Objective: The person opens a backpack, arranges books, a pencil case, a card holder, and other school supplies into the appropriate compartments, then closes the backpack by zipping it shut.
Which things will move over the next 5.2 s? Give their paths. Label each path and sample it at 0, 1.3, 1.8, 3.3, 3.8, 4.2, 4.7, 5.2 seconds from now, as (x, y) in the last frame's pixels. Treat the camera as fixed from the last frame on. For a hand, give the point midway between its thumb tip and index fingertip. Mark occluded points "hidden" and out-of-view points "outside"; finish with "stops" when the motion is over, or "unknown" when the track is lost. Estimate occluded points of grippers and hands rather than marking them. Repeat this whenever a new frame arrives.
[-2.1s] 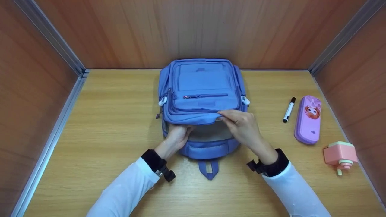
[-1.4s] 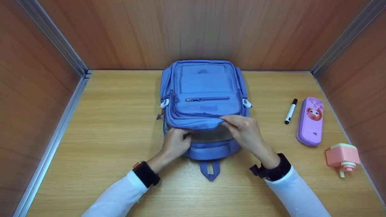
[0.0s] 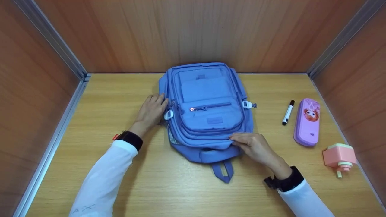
blue backpack: (206, 112) (202, 112) (200, 111) (196, 106) (195, 104) stops
left hand: (161, 104) (163, 127) (166, 135) (175, 138) stops
right hand: (229, 141) (215, 153) (222, 145) (222, 134) (225, 124) (203, 142) (197, 145) (203, 145)

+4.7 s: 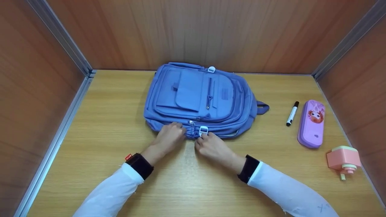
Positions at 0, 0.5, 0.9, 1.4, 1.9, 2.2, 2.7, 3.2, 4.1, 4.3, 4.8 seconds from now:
blue backpack: (199, 101) (199, 101) (199, 101) (198, 100) (196, 100) (195, 100) (195, 103) (196, 104) (197, 107) stops
left hand: (180, 134) (180, 135) (181, 134) (176, 133) (169, 130) (164, 130) (157, 129) (157, 129) (212, 139) (209, 141) (196, 144)
right hand: (201, 144) (206, 144) (218, 134) (228, 134) (243, 133) (249, 133) (255, 133) (255, 137) (238, 149) (242, 147) (247, 141)

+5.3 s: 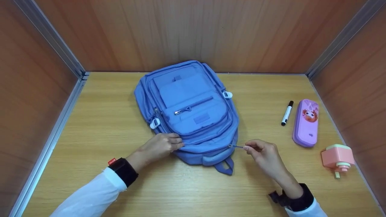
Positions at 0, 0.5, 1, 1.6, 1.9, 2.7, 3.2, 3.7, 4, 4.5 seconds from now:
left hand: (178, 145) (165, 139) (198, 149) (202, 148) (197, 149) (194, 151) (194, 152) (194, 152) (187, 153) (186, 151)
right hand: (242, 147) (239, 147) (232, 152) (235, 150) (235, 143) (241, 117) (239, 107) stops

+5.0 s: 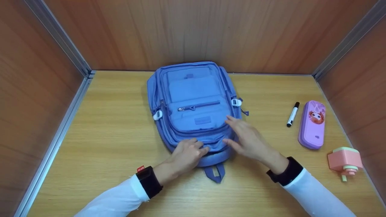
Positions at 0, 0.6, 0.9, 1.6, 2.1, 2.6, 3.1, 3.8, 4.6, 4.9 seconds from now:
blue backpack: hidden (196, 112) (196, 112) (199, 112) (199, 112) (198, 111) (196, 109) (197, 105) stops

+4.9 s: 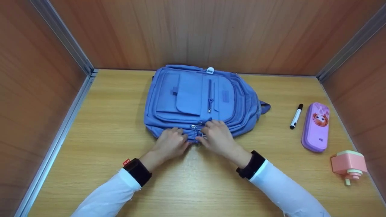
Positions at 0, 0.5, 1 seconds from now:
left hand: (184, 140) (181, 128) (178, 126)

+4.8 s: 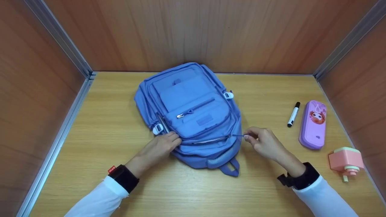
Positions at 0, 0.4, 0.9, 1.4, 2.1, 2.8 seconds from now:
left hand: (172, 143) (163, 136) (177, 136) (199, 140) (191, 143) (190, 145)
right hand: (242, 137) (243, 137) (236, 140) (232, 144) (240, 129) (238, 103)

